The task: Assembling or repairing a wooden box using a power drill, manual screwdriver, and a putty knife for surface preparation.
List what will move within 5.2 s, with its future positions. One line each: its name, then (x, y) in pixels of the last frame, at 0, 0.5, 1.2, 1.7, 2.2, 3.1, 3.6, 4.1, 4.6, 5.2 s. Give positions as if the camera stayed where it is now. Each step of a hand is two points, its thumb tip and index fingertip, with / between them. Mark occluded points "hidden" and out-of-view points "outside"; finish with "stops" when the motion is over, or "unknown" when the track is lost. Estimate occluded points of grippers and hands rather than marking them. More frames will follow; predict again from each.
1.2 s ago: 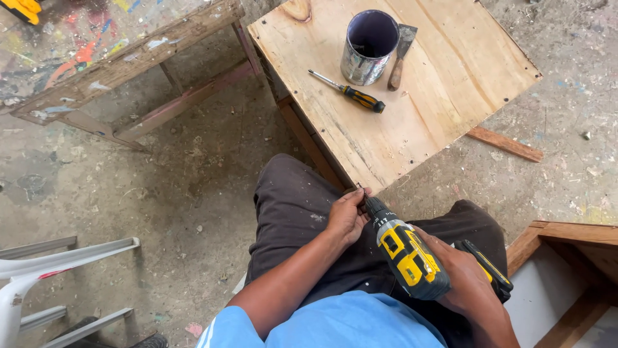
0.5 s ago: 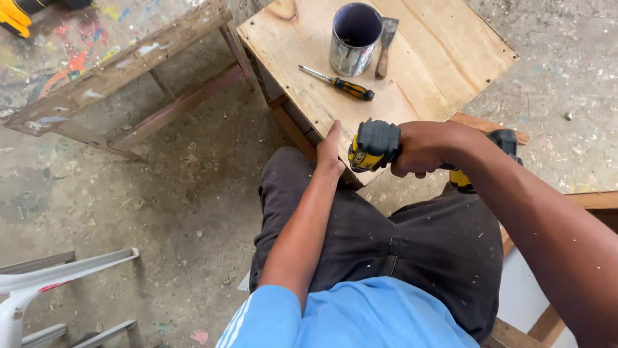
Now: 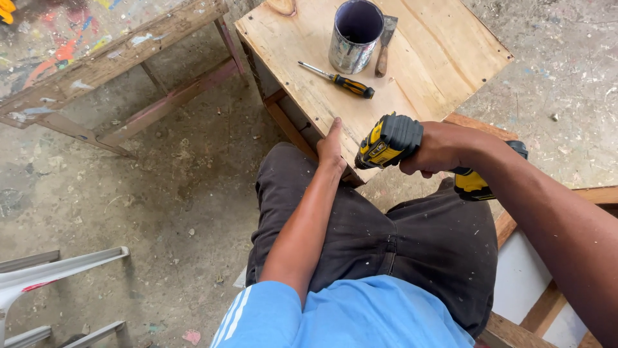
yellow and black cordless drill with black battery: (392, 143) (391, 144) (388, 147) (385, 149) (383, 149) (378, 149) (498, 90) (555, 111) (517, 178) (507, 67)
left hand: (337, 119)/(333, 135) (336, 121)/(334, 135) (338, 122)/(336, 135) (338, 120)/(336, 133) (337, 118)/(334, 133) (336, 116)/(334, 129) (360, 158)/(327, 150) (340, 138)/(319, 141) (296, 86)/(299, 102) (280, 83)/(285, 87)
right hand: (400, 169)/(411, 173) (399, 173)/(408, 173) (398, 170)/(405, 167) (398, 172)/(395, 159) (401, 173)/(398, 163) (393, 177)/(383, 152) (475, 124)/(480, 101) (520, 117)/(535, 105) (506, 174)/(498, 169) (476, 87)/(484, 81)

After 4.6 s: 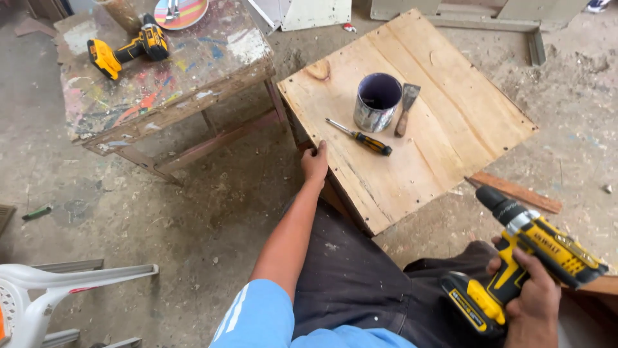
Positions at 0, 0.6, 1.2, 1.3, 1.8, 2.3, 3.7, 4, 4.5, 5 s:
yellow and black cordless drill with black battery: (529, 253) (516, 144) (492, 98) (496, 94) (349, 13) (300, 26) (294, 38) (293, 30) (293, 39) (293, 46)
left hand: (321, 141)/(323, 154) (308, 137)/(313, 140) (288, 98)/(293, 94) (289, 93)/(283, 91) (284, 84)/(278, 94) (283, 77)/(281, 88) stops
right hand: (516, 248)/(511, 241) (485, 159)/(493, 154) (484, 100)/(482, 97) (491, 93)/(485, 91) (362, 37)/(357, 22) (307, 45)/(299, 40) (312, 47)/(307, 45) (309, 41)/(299, 47) (308, 49)/(303, 49) (305, 60)/(302, 52)

